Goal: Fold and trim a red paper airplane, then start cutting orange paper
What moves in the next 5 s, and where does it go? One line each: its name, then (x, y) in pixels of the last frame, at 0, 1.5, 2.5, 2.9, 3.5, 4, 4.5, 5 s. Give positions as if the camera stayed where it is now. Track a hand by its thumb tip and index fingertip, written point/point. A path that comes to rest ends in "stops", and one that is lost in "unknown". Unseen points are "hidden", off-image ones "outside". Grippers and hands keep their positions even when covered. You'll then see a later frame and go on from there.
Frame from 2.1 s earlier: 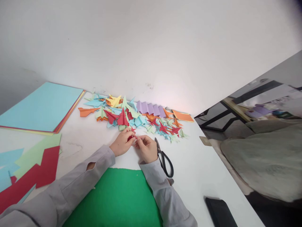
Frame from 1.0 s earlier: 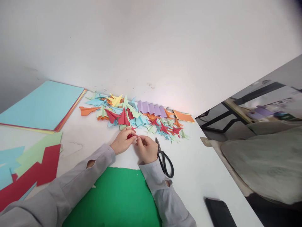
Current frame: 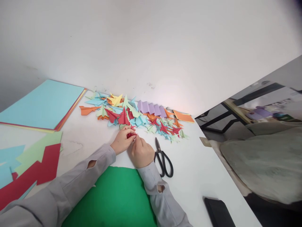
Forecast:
right hand: (136, 140)/(136, 134) (138, 138)/(136, 136) (135, 136)/(134, 139) (136, 136)/(134, 139) (138, 135)/(135, 138) (137, 136)/(135, 137) (139, 136)/(138, 139) (140, 134)/(138, 137)

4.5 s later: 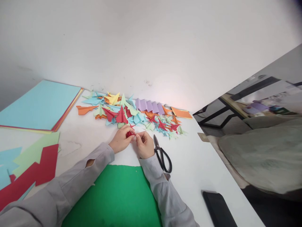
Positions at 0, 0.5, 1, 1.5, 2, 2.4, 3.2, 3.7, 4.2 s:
small red paper airplane: (131, 133) (130, 133) (130, 133) (130, 133) (130, 132) (131, 132) (133, 128) (133, 127) (136, 131)
left hand: (133, 136)/(135, 136) (133, 134)/(133, 134) (133, 135)/(134, 135) (135, 135)/(135, 135) (135, 134)/(133, 133) (135, 134)/(133, 133) (134, 131)/(131, 117) (132, 127)/(130, 125) (133, 129)/(133, 130)
right hand: (137, 134)/(136, 137) (138, 132)/(136, 135) (136, 133)/(135, 135) (136, 133)/(137, 137) (138, 132)/(139, 134) (138, 131)/(136, 134) (138, 132)/(137, 134) (136, 134)/(135, 136) (140, 132)/(138, 131)

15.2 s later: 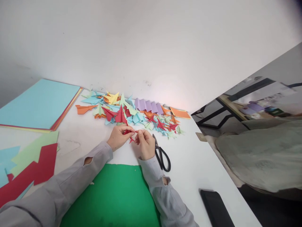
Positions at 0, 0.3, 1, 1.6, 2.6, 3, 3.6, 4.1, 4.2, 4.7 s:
right hand: (139, 130)/(136, 135) (137, 131)/(136, 134) (138, 133)/(135, 135) (135, 135)/(132, 134) (136, 132)/(134, 134) (136, 132)/(134, 135) (135, 132)/(135, 136) (137, 131)/(135, 133) stops

